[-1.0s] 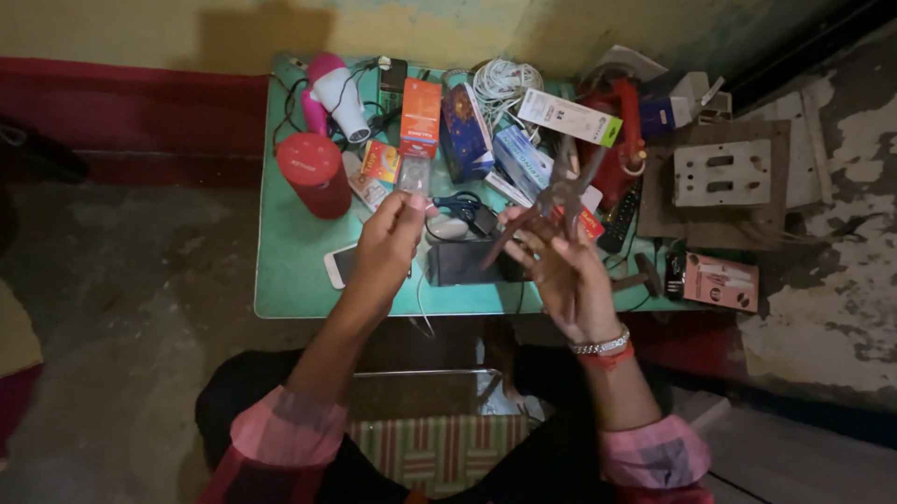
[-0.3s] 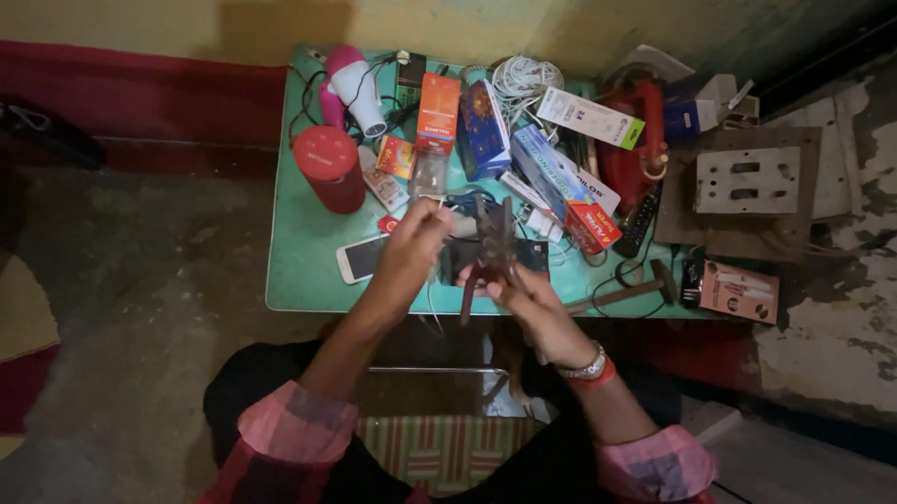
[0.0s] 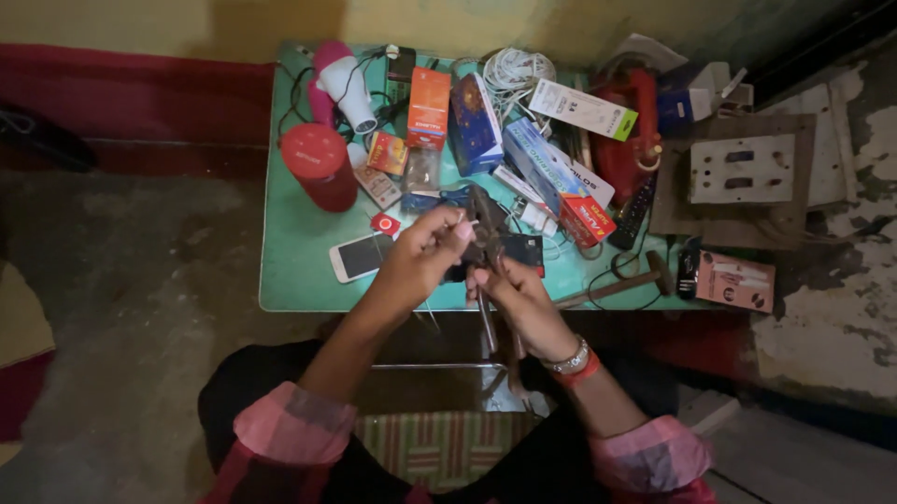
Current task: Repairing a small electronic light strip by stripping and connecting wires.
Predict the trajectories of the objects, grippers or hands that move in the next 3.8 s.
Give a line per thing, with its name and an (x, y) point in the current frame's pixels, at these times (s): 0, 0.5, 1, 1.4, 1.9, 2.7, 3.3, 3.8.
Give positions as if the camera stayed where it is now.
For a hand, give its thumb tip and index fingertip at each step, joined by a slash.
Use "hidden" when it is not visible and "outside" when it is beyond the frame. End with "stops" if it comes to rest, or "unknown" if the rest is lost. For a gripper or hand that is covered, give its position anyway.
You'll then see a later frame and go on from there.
rusty pliers with red handles: (491, 266) (461, 265) (479, 279) (499, 252) (481, 254) stops
thin white wire: (435, 273) (424, 273) (449, 260) (428, 273) stops
left hand: (465, 229)/(470, 234) (448, 223)/(458, 226) (454, 229)/(460, 237) (441, 216)/(442, 211) (444, 220)/(445, 213) (449, 227)/(447, 217) stops
right hand: (482, 274)/(471, 283) (482, 274)/(457, 271) (494, 292)/(457, 264) (497, 299)/(481, 269) (500, 327)/(458, 271) (490, 325)/(452, 280) (487, 322)/(454, 288) (488, 317)/(463, 299)

